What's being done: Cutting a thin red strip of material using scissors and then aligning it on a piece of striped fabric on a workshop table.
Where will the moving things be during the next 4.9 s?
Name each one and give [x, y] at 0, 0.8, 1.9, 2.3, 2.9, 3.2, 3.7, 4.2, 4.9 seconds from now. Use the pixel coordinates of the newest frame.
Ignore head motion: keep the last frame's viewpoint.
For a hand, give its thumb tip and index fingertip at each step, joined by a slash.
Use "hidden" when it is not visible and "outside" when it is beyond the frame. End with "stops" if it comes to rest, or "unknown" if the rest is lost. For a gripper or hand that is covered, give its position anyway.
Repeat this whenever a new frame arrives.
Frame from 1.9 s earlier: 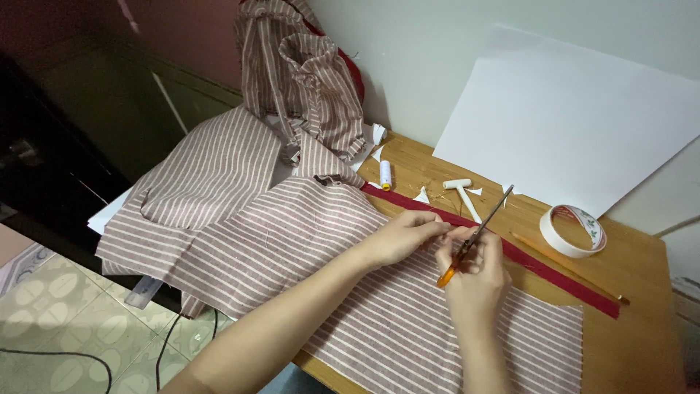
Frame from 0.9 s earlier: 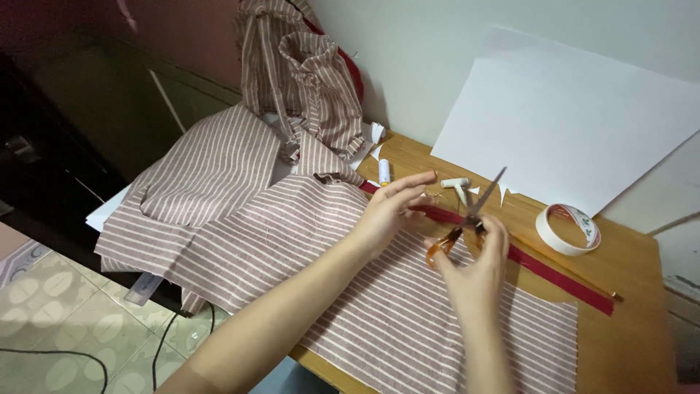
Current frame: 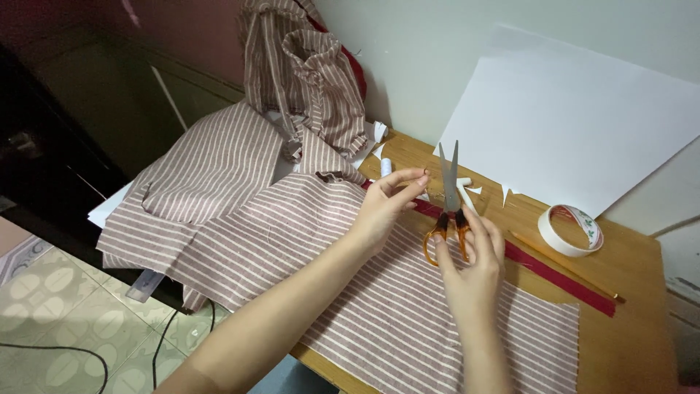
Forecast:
orange-handled scissors: [452, 210] [441, 213] [428, 238] [428, 236] [426, 237] [444, 225] [465, 227] [442, 232] [436, 246]
needle with thin yellow thread: [428, 180] [417, 176] [408, 175] [411, 176] [417, 179] [418, 182] [425, 186] [426, 180] [421, 178]
left hand: [429, 178]/[425, 168] [415, 173]/[418, 171] [403, 168]/[408, 173] [407, 170]/[413, 179] [412, 175]/[418, 183] [412, 176]/[419, 184] [420, 182]/[427, 190] [418, 179]/[429, 165] [413, 176]/[422, 178]
right hand: [436, 241]/[464, 209] [429, 247]/[454, 205] [437, 257]/[424, 230] [435, 256]/[426, 230] [427, 260]/[426, 232] [442, 246]/[436, 221] [468, 230]/[446, 212] [439, 239]/[432, 207] [453, 262]/[412, 221]

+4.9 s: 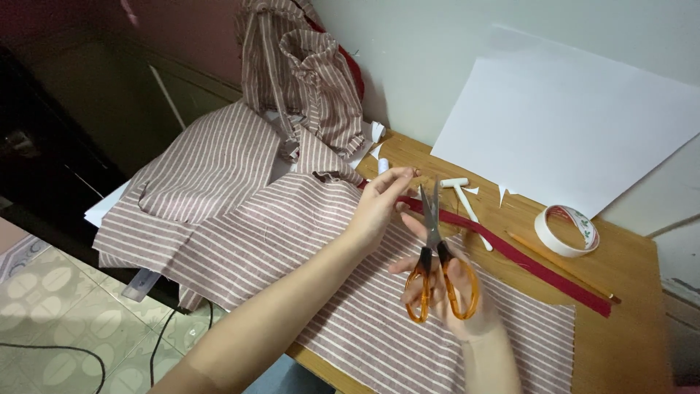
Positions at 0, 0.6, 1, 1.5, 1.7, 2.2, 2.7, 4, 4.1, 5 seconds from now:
left hand: [411, 174]/[420, 176] [414, 174]/[429, 182] [414, 176]/[429, 180] [414, 177]/[426, 185] [413, 174]/[428, 183] [412, 176]/[425, 180] [417, 181]/[424, 191] [421, 183]/[421, 197] stops
right hand: [450, 259]/[410, 219] [449, 262]/[407, 220] [448, 259]/[407, 219] [438, 262]/[404, 218] [439, 263]/[403, 218] [447, 263]/[404, 220] [454, 256]/[411, 226] [429, 267]/[404, 227] [439, 261]/[402, 229] [428, 265]/[401, 229]

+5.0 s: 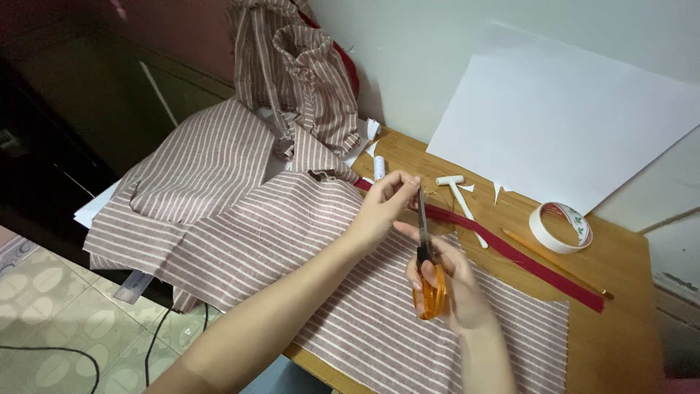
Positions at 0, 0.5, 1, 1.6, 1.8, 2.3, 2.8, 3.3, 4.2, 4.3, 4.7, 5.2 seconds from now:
orange-handled scissors: [424, 247] [427, 248] [429, 248] [429, 249] [425, 249] [425, 248] [460, 234] [485, 240] [476, 239] stops
needle with thin yellow thread: [419, 182] [420, 182] [421, 182] [421, 183] [420, 182] [421, 183] [429, 191] [442, 213] [444, 224] stops
left hand: [418, 180]/[416, 197] [418, 181]/[417, 197] [419, 183]/[419, 198] [419, 182]/[418, 199] [419, 182]/[415, 198] [418, 181]/[416, 198] [425, 189]/[425, 204] [440, 210]/[433, 220] [442, 220]/[434, 230] [442, 215]/[436, 230] [436, 207]/[434, 229] [438, 205]/[441, 222]
right hand: [424, 264]/[398, 228] [428, 262]/[399, 228] [434, 259]/[398, 230] [433, 264]/[399, 229] [424, 266]/[397, 230] [426, 264]/[399, 230] [438, 245]/[440, 229] [437, 230]/[471, 234] [438, 237]/[464, 235] [441, 238]/[465, 236] [441, 238]/[462, 237] [445, 240]/[468, 238]

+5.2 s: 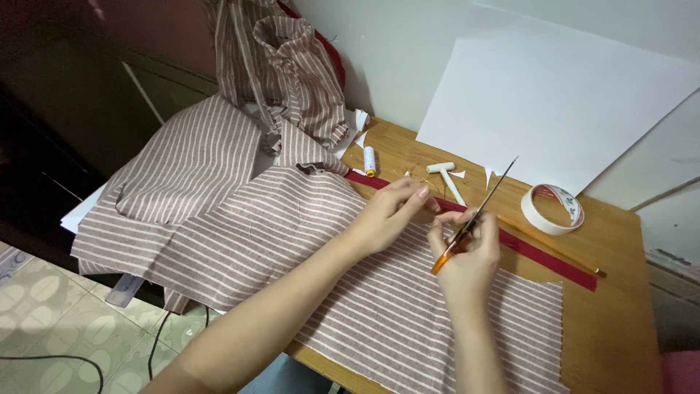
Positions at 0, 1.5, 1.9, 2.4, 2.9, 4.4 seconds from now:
orange-handled scissors: [469, 224] [490, 228] [478, 224] [465, 224] [468, 224] [483, 228]
needle with thin yellow thread: [434, 210] [425, 197] [426, 196] [432, 209] [434, 211] [442, 218]
left hand: [427, 193]/[431, 210] [416, 179]/[416, 193] [425, 190]/[422, 205] [430, 200]/[427, 215] [428, 192]/[439, 202] [434, 227]/[440, 221]
right hand: [436, 228]/[458, 224] [455, 221]/[483, 220] [438, 217]/[466, 218] [432, 221]/[454, 222] [438, 222]/[459, 222] [448, 222]/[474, 220]

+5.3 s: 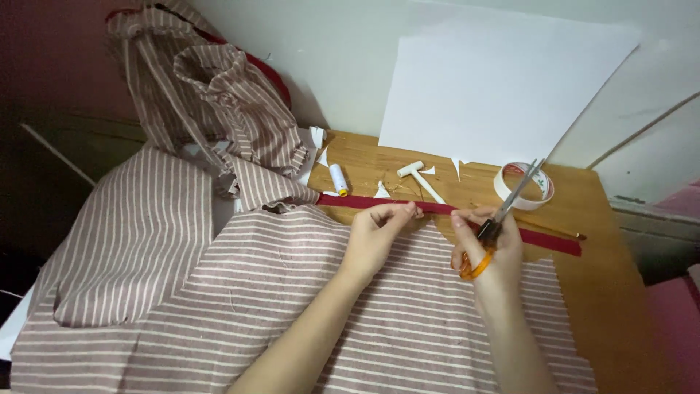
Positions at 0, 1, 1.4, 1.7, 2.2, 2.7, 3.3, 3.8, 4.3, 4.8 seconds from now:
orange-handled scissors: [493, 224] [482, 225] stops
needle with thin yellow thread: [422, 210] [437, 222] stops
left hand: [417, 204]/[422, 214] [431, 222]/[442, 219] [429, 222]/[437, 217] [432, 228]/[438, 218] [433, 237]/[436, 218] [429, 241]/[438, 226] [430, 239]/[436, 227] [430, 237]/[436, 227] [432, 238]/[439, 230] [435, 234]/[437, 228]
right hand: [454, 216]/[479, 213] [442, 224]/[470, 219] [444, 224]/[469, 216] [446, 224]/[471, 219] [444, 230]/[468, 223] [449, 227]/[472, 223] [450, 227]/[472, 223] [448, 228]/[468, 225] stops

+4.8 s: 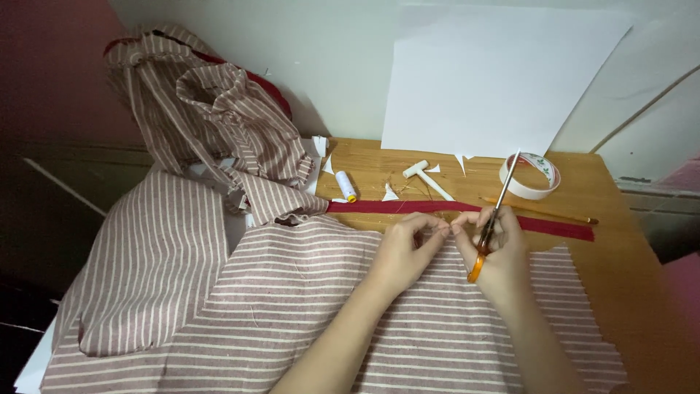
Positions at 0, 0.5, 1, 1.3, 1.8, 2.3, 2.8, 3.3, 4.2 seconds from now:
orange-handled scissors: [491, 223] [472, 220] [453, 211] [442, 214] [437, 220] stops
needle with thin yellow thread: [450, 227] [416, 203] [399, 191] [398, 190] stops
left hand: [446, 235]/[448, 229] [413, 200]/[417, 199] [392, 190]/[398, 192] [390, 187]/[397, 190] [385, 185]/[393, 183] [393, 188]/[400, 186] stops
right hand: [453, 228]/[476, 223] [440, 240]/[456, 208] [451, 258]/[463, 207] [450, 254]/[445, 208] [451, 250]/[437, 212] [459, 247]/[441, 213] [459, 248]/[441, 212] [460, 247]/[442, 213] [459, 253]/[440, 216]

